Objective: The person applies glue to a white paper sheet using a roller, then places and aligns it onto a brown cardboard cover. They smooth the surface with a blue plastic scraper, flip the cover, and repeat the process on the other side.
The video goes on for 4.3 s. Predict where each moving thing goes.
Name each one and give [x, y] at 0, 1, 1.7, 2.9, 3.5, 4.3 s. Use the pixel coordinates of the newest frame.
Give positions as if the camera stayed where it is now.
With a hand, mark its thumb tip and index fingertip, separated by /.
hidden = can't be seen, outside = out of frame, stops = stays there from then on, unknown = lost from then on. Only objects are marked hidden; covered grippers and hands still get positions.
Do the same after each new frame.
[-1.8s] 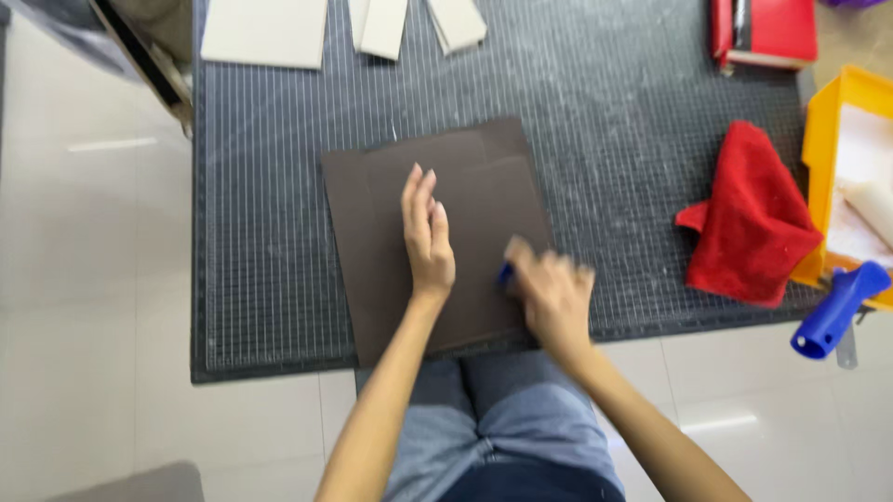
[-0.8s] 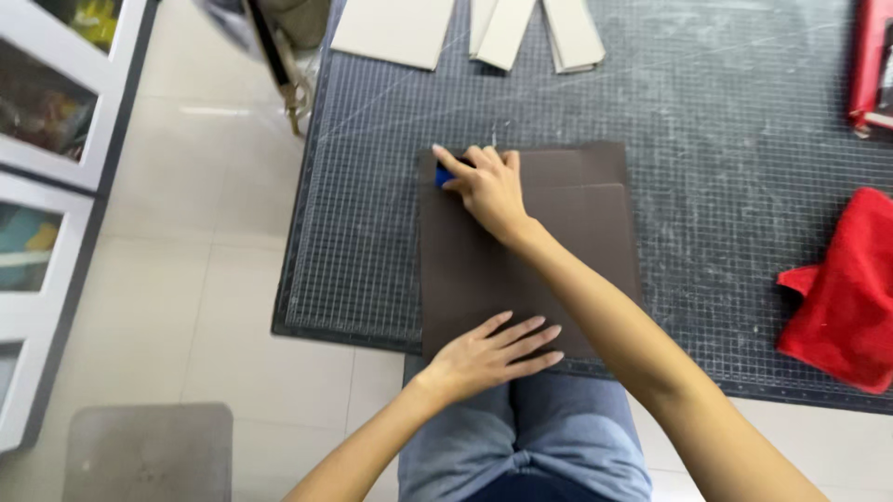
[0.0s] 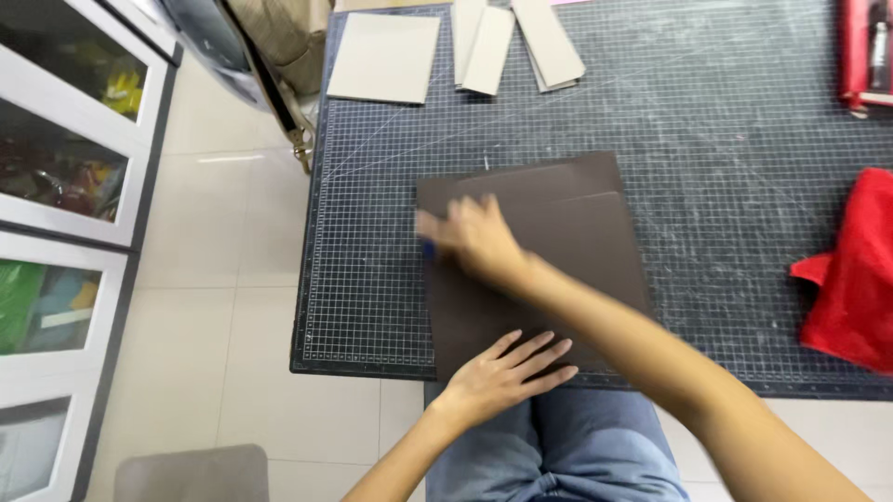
blue plastic scraper: [430, 248] [417, 273] [415, 212] [431, 211] [455, 210] [420, 349]
left hand: [528, 382]/[566, 366] [414, 265]/[416, 265] [419, 224]/[393, 199] [433, 218]/[440, 186] [453, 217]/[463, 187] [433, 373]/[442, 350]
right hand: [446, 243]/[419, 222] [456, 299]/[436, 276] [484, 290]/[477, 263] [601, 241]/[600, 221] [600, 238]/[599, 216] [599, 235]/[599, 214]

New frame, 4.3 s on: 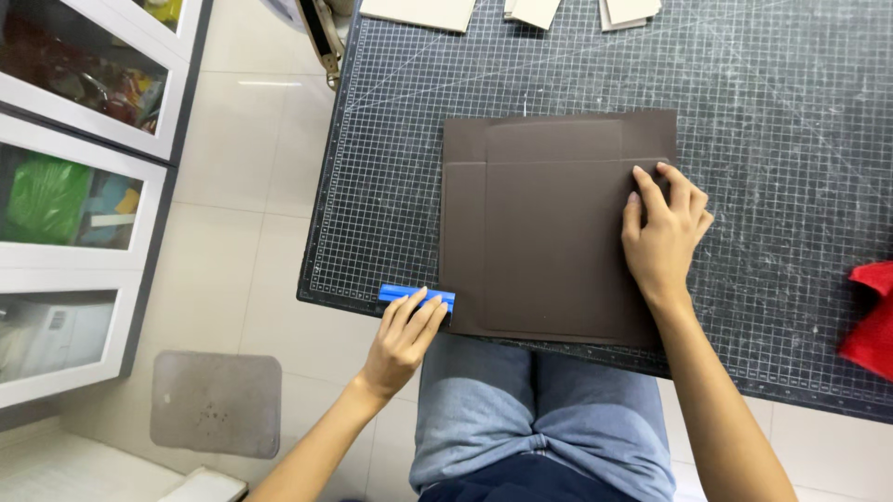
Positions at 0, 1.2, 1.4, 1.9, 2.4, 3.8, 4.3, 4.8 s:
blue plastic scraper: [417, 298] [451, 296] [450, 315] [512, 343] [616, 236] [476, 178] [453, 269] [553, 281]
left hand: [428, 324]/[440, 302] [469, 320]/[480, 292] [465, 341]/[481, 313] [501, 331]/[503, 316] [561, 391]/[581, 321] [559, 334]/[614, 324] [551, 339]/[615, 328] [578, 351]/[619, 344]
right hand: [634, 197]/[638, 172] [634, 196]/[641, 171] [636, 193]/[642, 168] [543, 327]/[512, 290] [590, 251]/[614, 199] [503, 184]/[483, 151] [487, 247]/[447, 225] [581, 261]/[551, 232]

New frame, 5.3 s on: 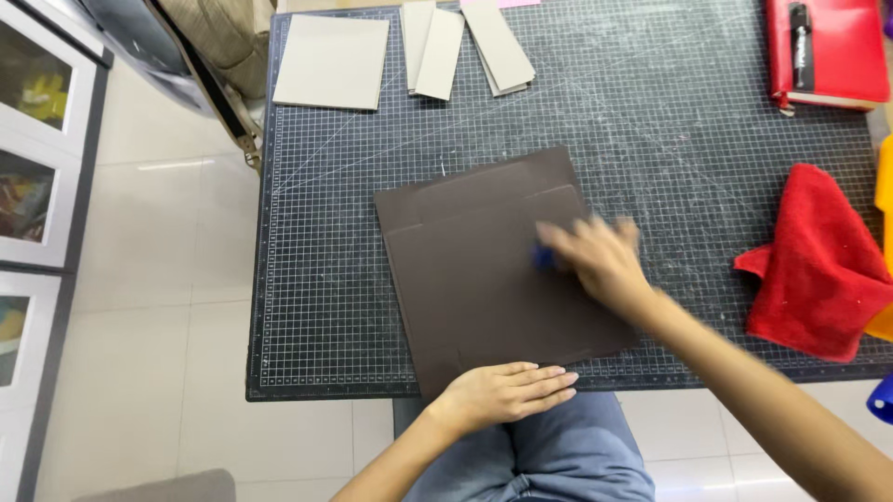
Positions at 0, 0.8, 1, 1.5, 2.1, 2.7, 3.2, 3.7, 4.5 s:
blue plastic scraper: [544, 255] [521, 142] [375, 185] [368, 178] [417, 184] [506, 141] [427, 212] [462, 283] [421, 345]
left hand: [536, 393]/[570, 383] [541, 400]/[575, 390] [531, 396]/[545, 388] [543, 401]/[571, 383] [546, 394]/[578, 384] [544, 388]/[577, 381] [545, 397]/[579, 387] [532, 400]/[566, 383] [539, 405]/[554, 381]
right hand: [573, 252]/[549, 230] [502, 163]/[520, 125] [405, 195]/[410, 156] [390, 179]/[391, 139] [436, 183]/[410, 170] [502, 162]/[479, 131] [453, 217]/[419, 192] [487, 277]/[455, 255] [435, 324]/[400, 319]

